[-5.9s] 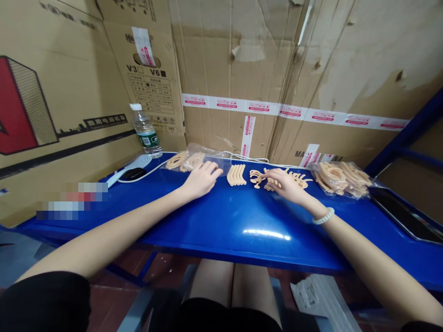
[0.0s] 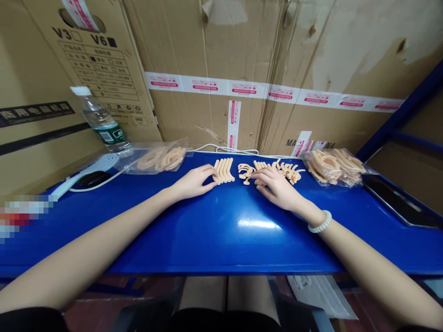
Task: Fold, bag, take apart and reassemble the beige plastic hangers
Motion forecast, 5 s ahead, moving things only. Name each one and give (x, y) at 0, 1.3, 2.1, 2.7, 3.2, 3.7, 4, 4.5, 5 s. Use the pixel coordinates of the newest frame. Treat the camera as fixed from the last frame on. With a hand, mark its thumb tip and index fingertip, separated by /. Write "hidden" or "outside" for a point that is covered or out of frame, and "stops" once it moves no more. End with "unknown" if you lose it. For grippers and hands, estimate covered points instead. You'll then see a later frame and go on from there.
beige plastic hanger arm: (216, 172) (228, 183) (225, 180) (217, 189) (218, 191) (223, 179) (221, 178) (214, 178) (218, 179)
beige plastic hanger hook: hidden (276, 160) (265, 159) (255, 180) (258, 181) (255, 183) (252, 180) (233, 173) (235, 176)
left hand: (216, 182)/(219, 180) (229, 185)/(234, 186) (240, 198)/(233, 192) (241, 199)/(234, 199) (241, 200)/(235, 202) (242, 200)/(235, 188) (243, 200)/(235, 195) (241, 196)/(239, 190) (241, 201)/(240, 196)
right hand: (258, 185)/(250, 179) (276, 166)/(274, 158) (262, 178)/(270, 164) (246, 195)/(248, 195) (244, 196)/(249, 195) (241, 198)/(246, 199) (252, 184)/(250, 180) (257, 182)/(253, 181) (262, 171)/(260, 173)

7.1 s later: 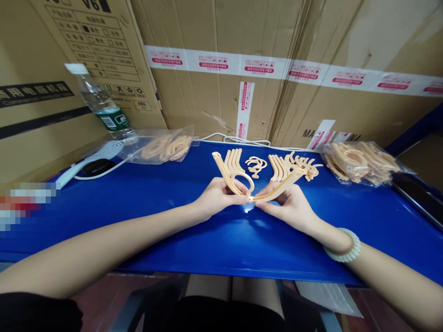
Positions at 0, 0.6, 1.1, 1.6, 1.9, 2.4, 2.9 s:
beige plastic hanger arm: (226, 176) (224, 173) (242, 199) (244, 195) (244, 185) (242, 174) (241, 177)
beige plastic hanger hook: (246, 179) (251, 166) (263, 184) (261, 179) (261, 172) (259, 163) (260, 165)
beige plastic hanger arm: (278, 189) (275, 191) (279, 206) (278, 198) (277, 188) (276, 178) (281, 181)
left hand: (251, 202)/(247, 196) (246, 185)/(238, 181) (229, 195)/(225, 192) (230, 191)/(226, 193) (231, 181)/(229, 185) (228, 172)/(231, 175) (225, 174)/(228, 173)
right hand: (256, 203)/(255, 200) (283, 197)/(282, 190) (294, 211)/(294, 207) (296, 202)/(295, 201) (294, 191)/(292, 191) (291, 179)/(288, 182) (311, 170)/(306, 166)

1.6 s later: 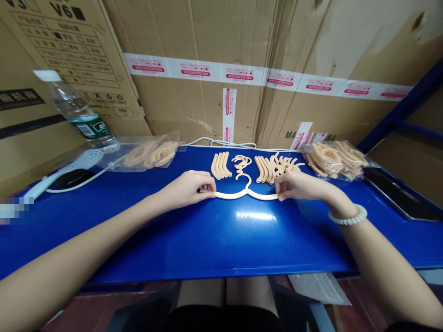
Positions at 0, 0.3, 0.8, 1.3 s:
beige plastic hanger arm: (230, 196) (230, 186) (229, 176) (227, 178)
beige plastic hanger hook: (246, 179) (246, 172) (245, 165) (246, 166)
beige plastic hanger arm: (264, 196) (263, 187) (262, 178) (267, 180)
left hand: (217, 193)/(213, 195) (217, 183)/(216, 187) (215, 174)/(218, 177) (212, 176)/(215, 175)
right hand: (281, 199)/(279, 198) (278, 189)/(277, 189) (276, 178)/(273, 180) (292, 168)/(288, 165)

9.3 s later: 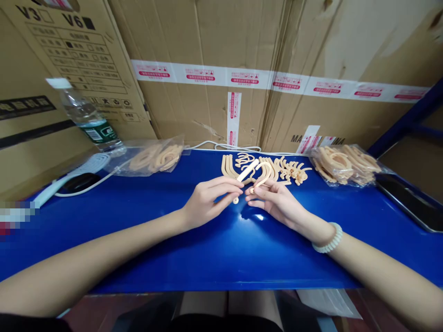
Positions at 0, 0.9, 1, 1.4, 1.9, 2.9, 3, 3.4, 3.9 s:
beige plastic hanger arm: (245, 173) (217, 191) (216, 191) (219, 195) (218, 191) (222, 182) (222, 183) (224, 184) (221, 182)
beige plastic hanger hook: (265, 172) (254, 180) (254, 180) (252, 181) (256, 182) (246, 177) (247, 178) (250, 179) (261, 186)
left hand: (237, 194)/(244, 194) (241, 202)/(230, 203) (240, 203)/(231, 204) (241, 205)/(232, 208) (242, 204)/(233, 204) (245, 202)/(237, 194) (245, 202)/(237, 193) (247, 204)/(238, 193) (244, 199)/(237, 193)
right hand: (253, 190)/(254, 189) (249, 198)/(249, 197) (248, 198)/(249, 197) (246, 199)/(249, 199) (244, 200)/(248, 198) (261, 176)/(257, 179) (260, 177)/(255, 180) (259, 177)/(253, 178) (270, 158)/(267, 158)

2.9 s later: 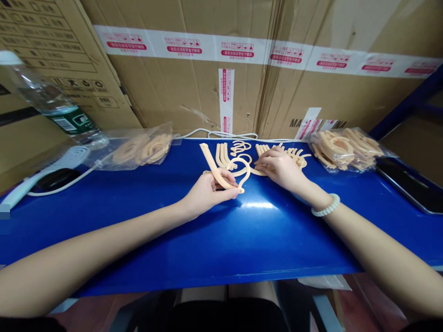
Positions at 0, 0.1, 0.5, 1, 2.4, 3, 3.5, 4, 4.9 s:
beige plastic hanger arm: (217, 172) (217, 173) (220, 174) (216, 172) (215, 174) (222, 176) (223, 174) (210, 162) (234, 182)
beige plastic hanger hook: (244, 166) (245, 166) (248, 168) (260, 174) (231, 178) (235, 180) (239, 173) (242, 152) (255, 164)
beige plastic hanger arm: (259, 151) (259, 151) (259, 151) (268, 149) (259, 172) (257, 171) (259, 168) (260, 170) (271, 181)
left hand: (243, 193)/(234, 184) (243, 193)/(234, 183) (246, 195)/(236, 184) (242, 190)/(235, 183) (241, 198)/(235, 187) (243, 202)/(234, 192) (246, 200)/(236, 192) (218, 163)/(214, 160) (223, 178)/(221, 173)
right hand: (260, 164)/(255, 167) (258, 165)/(253, 168) (257, 166)/(252, 167) (270, 143)/(267, 144) (244, 193)/(245, 188) (244, 197)/(246, 189) (240, 197)/(247, 190) (272, 174)/(272, 171) (284, 178)/(283, 174)

